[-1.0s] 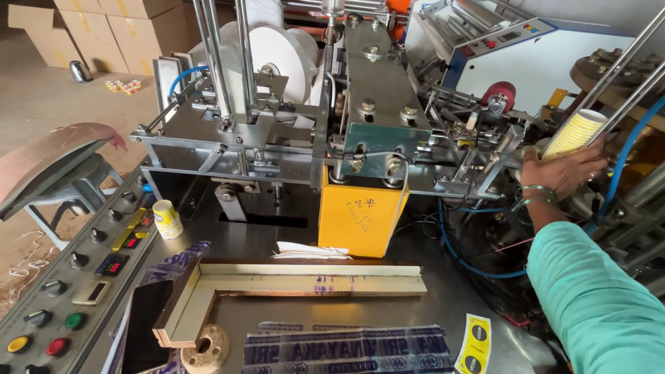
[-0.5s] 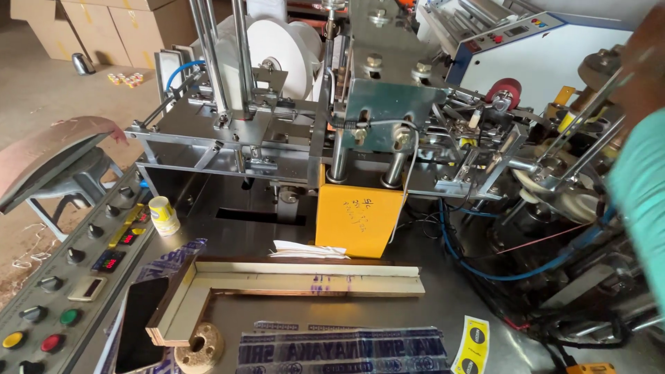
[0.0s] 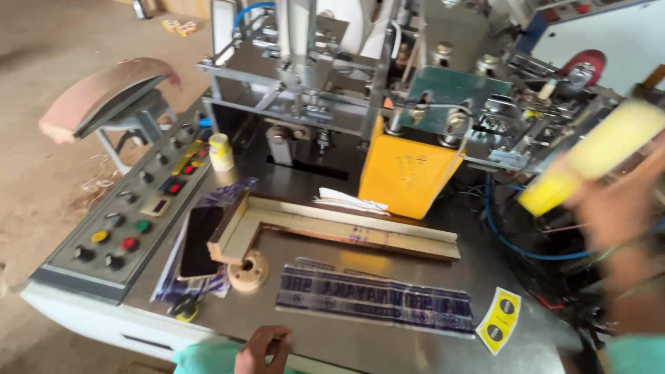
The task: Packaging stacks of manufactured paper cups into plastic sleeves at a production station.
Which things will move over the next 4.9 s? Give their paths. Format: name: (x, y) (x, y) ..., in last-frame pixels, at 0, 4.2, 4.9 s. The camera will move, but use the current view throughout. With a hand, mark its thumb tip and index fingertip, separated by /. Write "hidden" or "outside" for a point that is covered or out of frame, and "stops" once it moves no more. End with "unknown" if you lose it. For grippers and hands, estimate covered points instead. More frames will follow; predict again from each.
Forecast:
stack of yellow paper cups: (592, 158) (302, 214) (302, 214)
right hand: (560, 163)/(649, 123) (409, 320)/(417, 303) (410, 320)/(414, 312)

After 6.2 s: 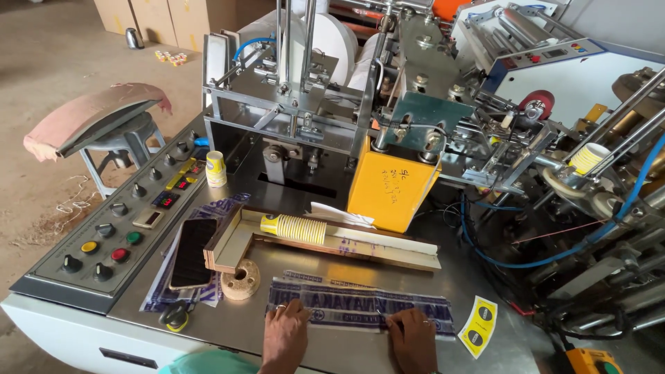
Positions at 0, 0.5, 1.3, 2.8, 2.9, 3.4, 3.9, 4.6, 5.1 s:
clear plastic sleeve with purple print: (361, 308) (358, 307) (347, 300) (307, 314) (310, 314) (335, 314) (352, 305) (356, 304) (358, 313)
left hand: (300, 323)/(306, 318) (311, 327)/(306, 308) (315, 315)/(316, 307) (191, 317)/(194, 311) (201, 314)/(205, 311) (256, 305)/(250, 302) (289, 317)/(289, 311) (294, 326)/(294, 311) (298, 323)/(286, 326)
right hand: (390, 322)/(394, 320) (385, 321)/(391, 322) (368, 337)/(389, 302) (405, 310)/(413, 291) (405, 310)/(413, 291) (418, 312)/(428, 303) (309, 330)/(305, 305) (320, 316)/(311, 310) (310, 321)/(318, 306)

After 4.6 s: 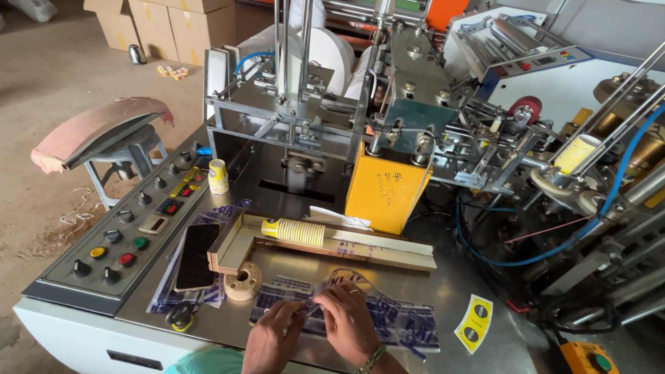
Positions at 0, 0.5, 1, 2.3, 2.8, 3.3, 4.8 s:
stack of yellow paper cups: (577, 154) (577, 154) (577, 154) (578, 141) (540, 154) (486, 172) (307, 231)
clear plastic sleeve with purple print: (359, 296) (361, 304) (356, 300) (341, 293) (341, 300) (337, 292) (340, 279)
left hand: (300, 318)/(299, 305) (304, 316)/(293, 319) (315, 319)/(315, 302) (284, 321)/(279, 307) (281, 319)/(275, 321) (278, 317)/(279, 303) (275, 306)/(276, 298)
right hand: (325, 308)/(317, 302) (316, 311)/(323, 298) (327, 316)/(332, 319) (552, 153)/(617, 140) unknown

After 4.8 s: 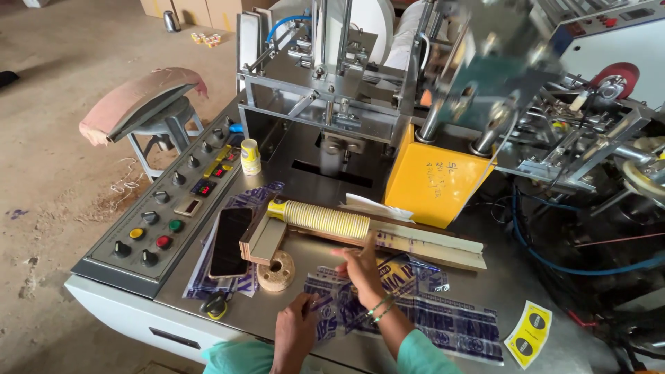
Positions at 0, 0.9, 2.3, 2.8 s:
clear plastic sleeve with purple print: (382, 283) (374, 295) (388, 291) (407, 308)
left hand: (312, 307)/(313, 298) (305, 303)/(305, 301) (293, 296)/(293, 294) (307, 296)/(308, 300)
right hand: (340, 254)/(378, 231) (420, 300)/(427, 281) (494, 269)/(501, 257) (511, 274)/(517, 264)

